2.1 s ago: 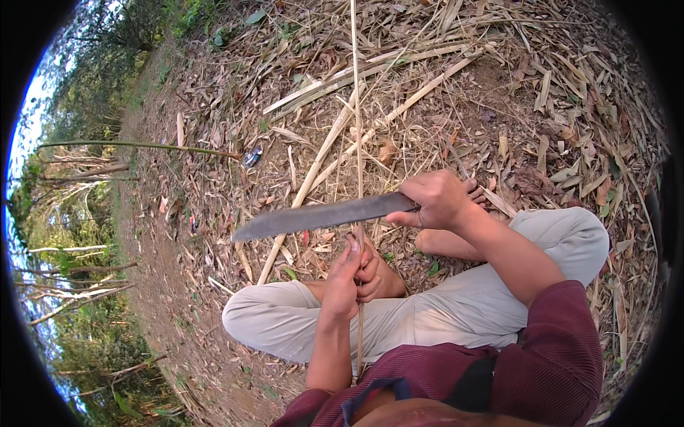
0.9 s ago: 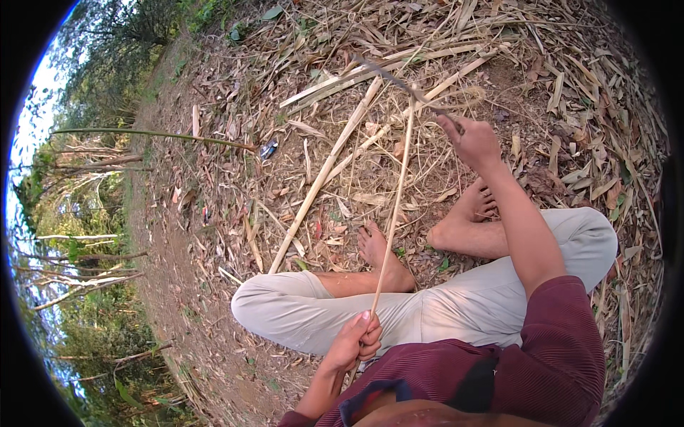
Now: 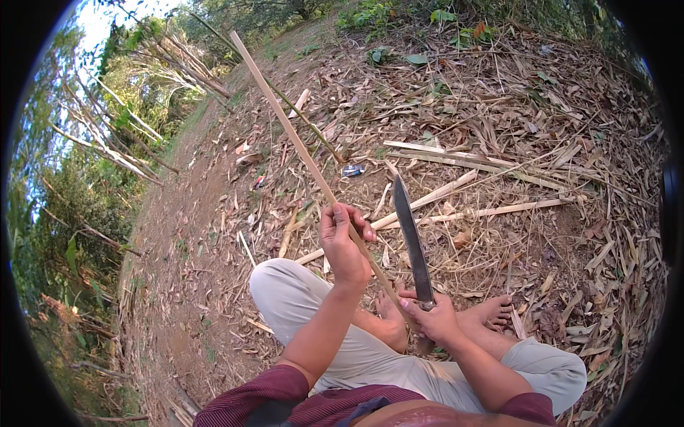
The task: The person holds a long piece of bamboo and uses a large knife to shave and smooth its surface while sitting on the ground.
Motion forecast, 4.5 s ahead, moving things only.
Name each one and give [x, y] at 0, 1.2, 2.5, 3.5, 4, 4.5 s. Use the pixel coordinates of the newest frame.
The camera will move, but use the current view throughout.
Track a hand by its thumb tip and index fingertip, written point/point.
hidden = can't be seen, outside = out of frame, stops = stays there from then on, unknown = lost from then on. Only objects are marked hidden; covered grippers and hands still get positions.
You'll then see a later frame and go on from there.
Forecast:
large machete knife: [416, 256] [450, 228] [389, 302] [423, 254] [402, 304] [424, 293]
long bamboo strip: [329, 197] [310, 248] [422, 258] [435, 265] [428, 266] [434, 284]
left hand: [336, 206]/[351, 213] [300, 267]/[286, 229] [397, 305]/[399, 318] [407, 308]/[406, 325] [403, 302]/[401, 314] [396, 330]/[393, 345]
right hand: [404, 302]/[402, 297] [455, 269]/[462, 265] [413, 312]/[443, 298] [449, 277]/[470, 279] [425, 305]/[452, 289] [454, 285]/[476, 281]

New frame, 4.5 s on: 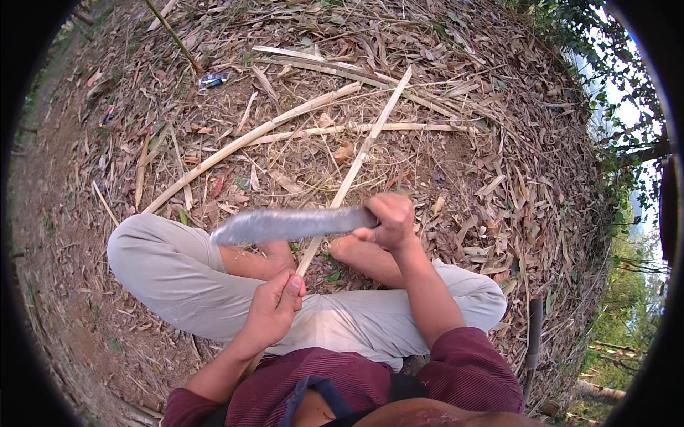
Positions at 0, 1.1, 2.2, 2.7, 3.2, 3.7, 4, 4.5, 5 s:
large machete knife: [315, 222] [314, 201] [341, 149] [278, 185] [289, 183] [288, 201] [284, 234] [314, 220] [403, 124]
long bamboo strip: [331, 213] [314, 229] [329, 222] [325, 219] [317, 213] [320, 222] [324, 224] [327, 220] [289, 213]
left hand: [297, 276]/[298, 293] [287, 292]/[290, 310] [285, 296]/[287, 304] [316, 208]/[330, 207] [311, 209]/[318, 228] [316, 225]/[320, 234] [312, 240]/[316, 236] [321, 227]/[323, 241] [281, 205]/[292, 230]
right hand: [354, 212]/[374, 204] [348, 207]/[367, 204] [325, 221]/[325, 210] [311, 245]/[316, 230] [334, 225]/[349, 195] [322, 243]/[351, 216] [320, 250]/[356, 221] [342, 233]/[377, 206] [410, 169]/[402, 184]

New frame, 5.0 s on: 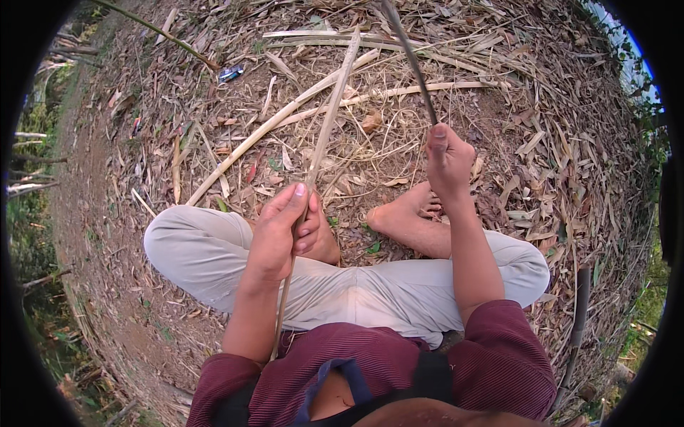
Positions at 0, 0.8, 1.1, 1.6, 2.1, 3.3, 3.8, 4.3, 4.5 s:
large machete knife: [421, 83] [501, 96] [322, 159] [474, 80] [413, 106] [372, 128] [375, 123] [368, 125] [347, 122]
long bamboo strip: [310, 187] [324, 214] [336, 190] [359, 240] [47, 134] [241, 70] [214, 106] [190, 149] [205, 152]
left hand: [301, 180]/[314, 204] [319, 218]/[329, 242] [333, 191]/[341, 212] [336, 233]/[341, 253] [36, 118]/[68, 105] [210, 80]/[241, 68] [49, 152]/[88, 78] [35, 188]/[75, 162] [49, 196]/[103, 171]
right hand: [434, 130]/[431, 147] [485, 104]/[477, 134] [362, 181]/[394, 170] [459, 108]/[462, 133] [415, 129]/[415, 158] [357, 159]/[361, 148] [366, 153]/[372, 155] [360, 150]/[367, 143] [356, 156]/[359, 157]

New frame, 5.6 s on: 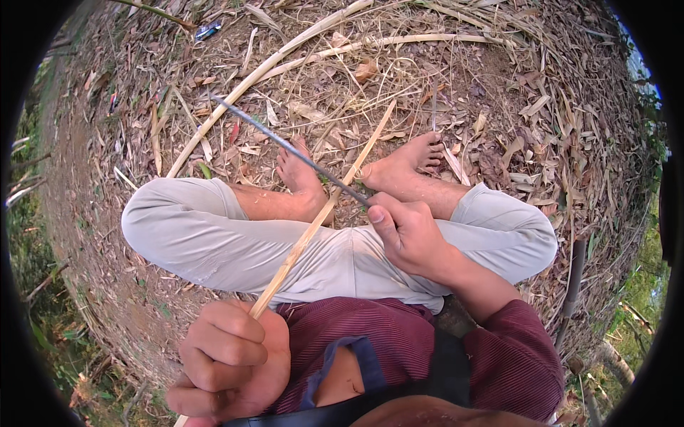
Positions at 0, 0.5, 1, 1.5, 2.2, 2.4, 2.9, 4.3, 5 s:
large machete knife: [315, 167] [281, 234] [313, 175] [367, 126] [354, 123] [330, 113] [249, 148] [320, 134] [293, 96]
long bamboo strip: [297, 251] [274, 249] [282, 248] [279, 240] [216, 217] [211, 210] [186, 211] [171, 194] [21, 203]
left hand: outside/[233, 396] [173, 419]/[210, 375] [190, 423]/[227, 376] [177, 412]/[216, 369] [87, 405]/[111, 392] unknown
right hand: [362, 223]/[370, 214] [344, 253]/[354, 237] [363, 207]/[371, 205] [379, 167]/[387, 174] [364, 155]/[372, 162] [344, 151]/[347, 148] [287, 169]/[288, 155] [332, 158]/[341, 162] [300, 135]/[306, 115]

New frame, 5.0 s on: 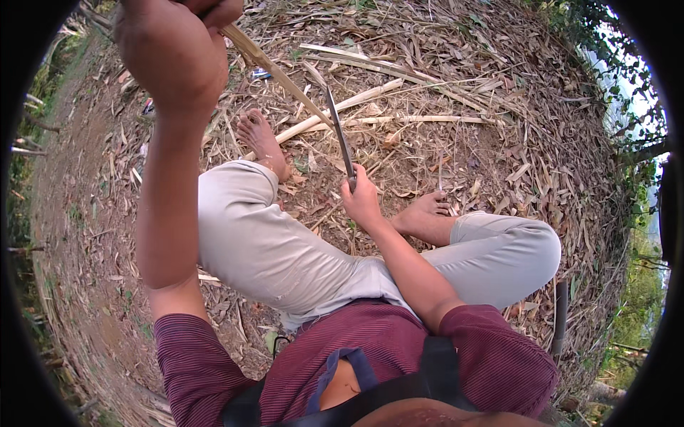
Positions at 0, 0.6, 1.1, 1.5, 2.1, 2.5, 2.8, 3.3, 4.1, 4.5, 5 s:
large machete knife: [344, 149] [341, 124] [347, 130] [348, 133] [352, 127] [353, 121] [352, 128] [352, 127] [345, 127] [346, 128] [357, 148]
long bamboo strip: [262, 59] [273, 25] [316, 46] [318, 46] [324, 47] [347, 43] [341, 47] [313, 51] [331, 45] [332, 50] [354, 47]
right hand: [344, 182]/[351, 167] [344, 154]/[349, 149] [346, 150]/[349, 154] [346, 154]/[349, 155] [349, 153]/[351, 154] [350, 148]/[353, 149] [349, 153]/[352, 152] [349, 152]/[352, 153] [345, 152]/[347, 155] [346, 157]/[347, 161] [354, 169]/[356, 175]

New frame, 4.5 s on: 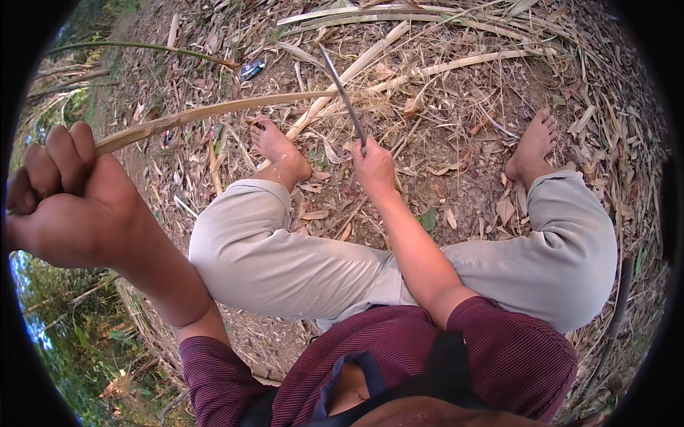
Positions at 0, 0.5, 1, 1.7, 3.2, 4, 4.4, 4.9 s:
large machete knife: [349, 109] [375, 122] [362, 121] [373, 126] [336, 112] [317, 110] [302, 109] [331, 111]
right hand: [359, 145]/[363, 148] [377, 150]/[382, 154] [362, 144]/[366, 150] [373, 155]/[379, 158] [341, 149]/[347, 151] [329, 149]/[333, 143] [320, 154]/[327, 151] [337, 151]/[341, 152]

